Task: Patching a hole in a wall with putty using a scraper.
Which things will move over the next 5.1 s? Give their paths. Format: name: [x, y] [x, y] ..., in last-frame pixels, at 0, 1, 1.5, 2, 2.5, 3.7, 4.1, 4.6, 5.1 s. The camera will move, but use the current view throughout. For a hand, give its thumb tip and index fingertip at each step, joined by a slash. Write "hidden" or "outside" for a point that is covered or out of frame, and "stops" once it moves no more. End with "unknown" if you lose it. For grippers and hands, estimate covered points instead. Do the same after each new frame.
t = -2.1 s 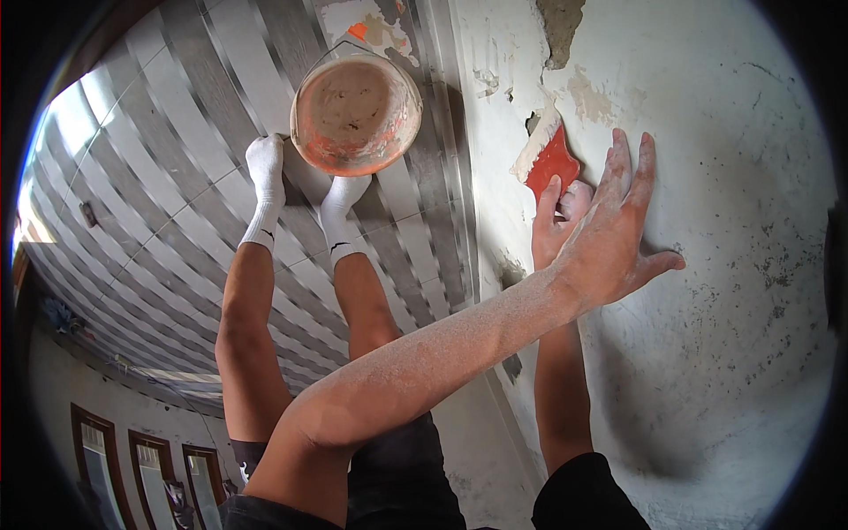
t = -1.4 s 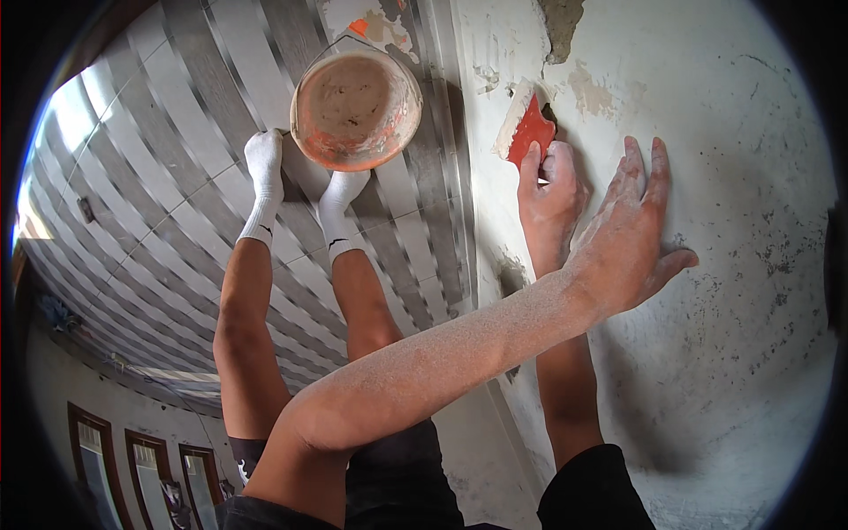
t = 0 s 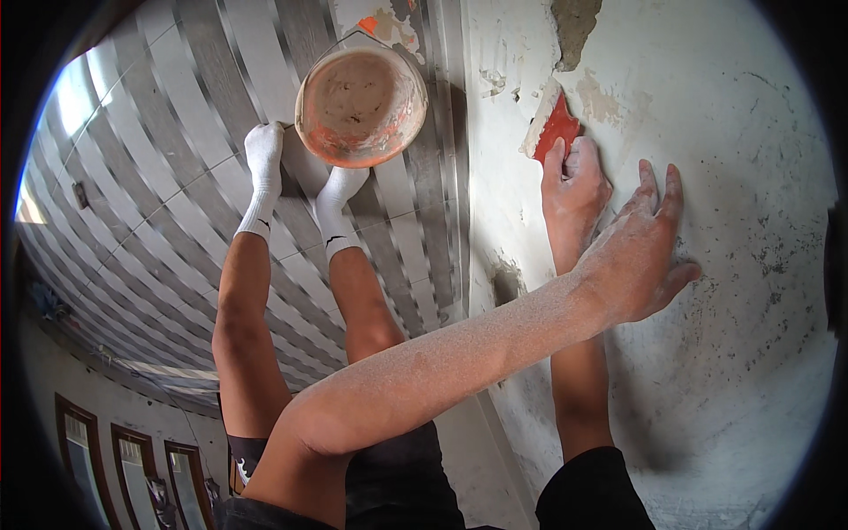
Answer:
red putty scraper: [551, 127] [562, 149] [517, 119] [523, 140] [546, 148] [538, 117] [540, 115] [547, 120] [539, 121]
left hand: [693, 274]/[664, 169] [676, 278]/[660, 173] [681, 278]/[660, 174] [682, 281]/[661, 181] [688, 290]/[668, 189] [686, 291]/[667, 189] unknown
right hand: [564, 149]/[571, 153] [558, 162]/[562, 174] [517, 131]/[526, 138] [530, 157]/[540, 173] [551, 167]/[561, 182] [539, 134]/[550, 142] [544, 131]/[556, 137] stops

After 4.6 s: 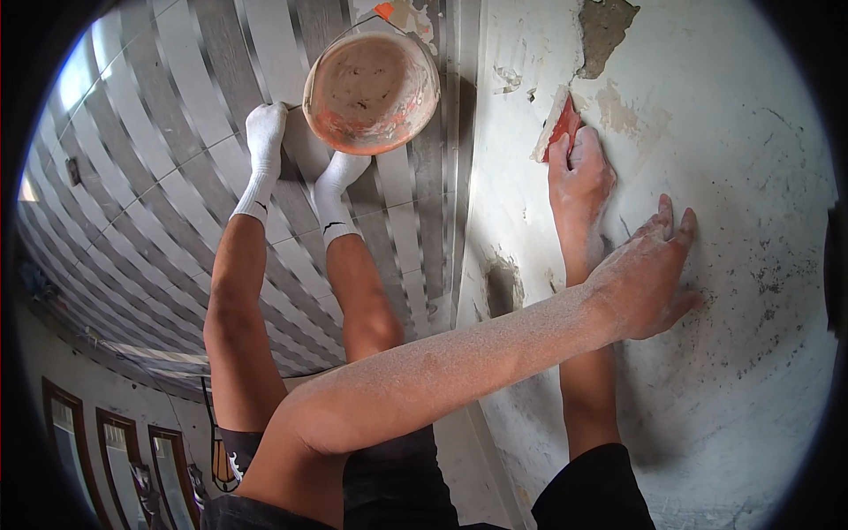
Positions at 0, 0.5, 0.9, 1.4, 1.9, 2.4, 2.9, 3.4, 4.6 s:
red putty scraper: [560, 126] [552, 126] [558, 127] [562, 144] [574, 155] [568, 140] [567, 171] [455, 188] [335, 191]
orange putty bucket: [371, 93] [371, 93] [371, 93] [371, 93] [371, 93] [371, 93] [371, 93] [375, 97] [345, 132]
right hand: [563, 138]/[571, 148] [561, 135]/[571, 143] [560, 144]/[566, 155] [563, 158]/[572, 168] [583, 170]/[589, 186] [573, 152]/[583, 164] [565, 184]/[572, 193] [474, 200]/[475, 202] [366, 214]/[354, 198]

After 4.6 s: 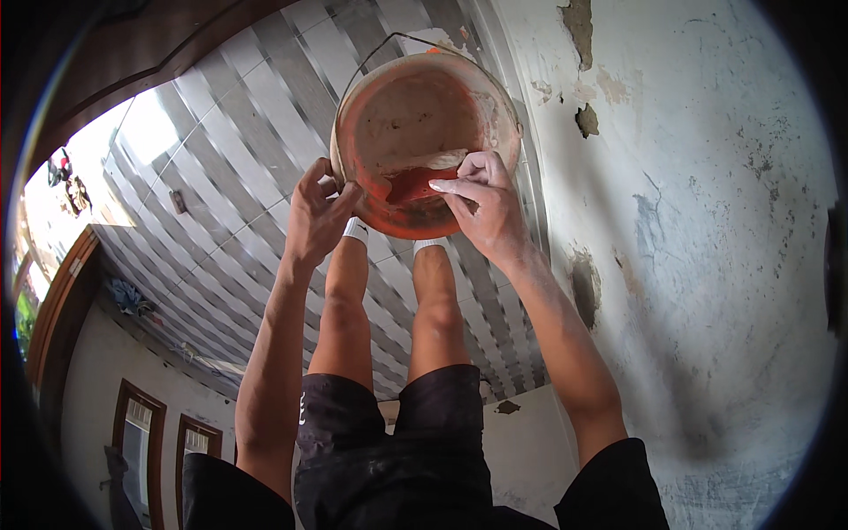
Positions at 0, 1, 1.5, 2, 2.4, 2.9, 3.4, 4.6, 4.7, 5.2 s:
red putty scraper: [424, 180] [449, 149] [455, 118] [430, 122] [431, 130] [428, 120] [434, 129] [516, 125] [519, 123] [538, 130]
orange putty bucket: [425, 143] [446, 137] [473, 123] [459, 126] [449, 123] [458, 124] [464, 125] [449, 80] [439, 83] [441, 83]
left hand: [358, 179]/[352, 175] [374, 175]/[368, 171] [397, 159]/[391, 153] [381, 152]/[374, 145] [373, 150]/[368, 143] [379, 151]/[373, 145] [387, 150]/[380, 144] [409, 94]/[402, 96] [400, 98]/[394, 99] [502, 140]/[502, 141]
right hand: [447, 195]/[437, 183] [462, 177]/[472, 160] [471, 149]/[476, 130] [451, 142]/[458, 126] [451, 158]/[460, 142] [456, 152]/[461, 128] [458, 151]/[463, 130] [516, 152]/[513, 141] [523, 152]/[518, 140] [539, 156]/[535, 145]

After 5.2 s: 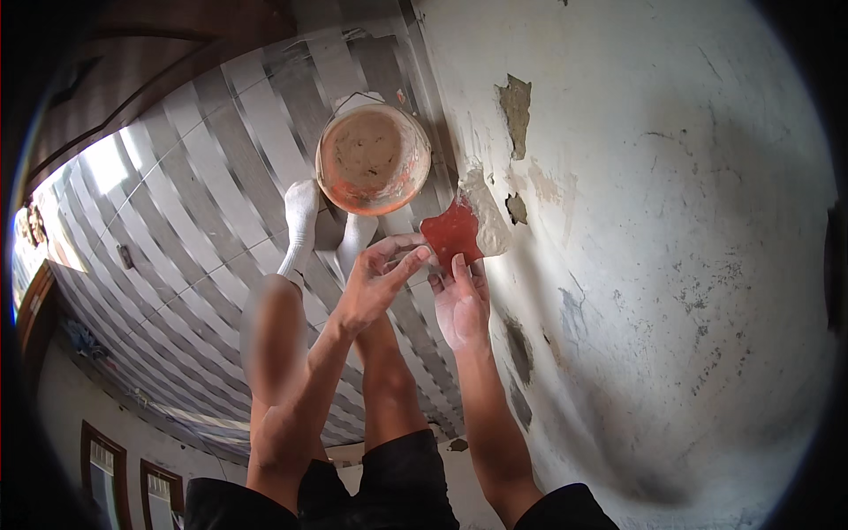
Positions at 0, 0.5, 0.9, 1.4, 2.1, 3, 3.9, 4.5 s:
red putty scraper: [462, 227] [454, 254] [482, 283] [484, 224] [508, 192] [512, 200] [505, 206] [538, 218]
left hand: [420, 249]/[424, 241] [414, 247]/[423, 248] [440, 264]/[451, 248] [351, 301]/[353, 281] [363, 298]/[364, 278] [361, 300]/[361, 278] [358, 294]/[358, 272] [358, 290]/[357, 269]
right hand: [461, 257]/[459, 241] [467, 269]/[431, 257] [468, 282]/[450, 280] [500, 246]/[501, 248] [515, 207]/[523, 207] [524, 215]/[531, 222] [519, 222]/[527, 231] [549, 236]/[555, 243]

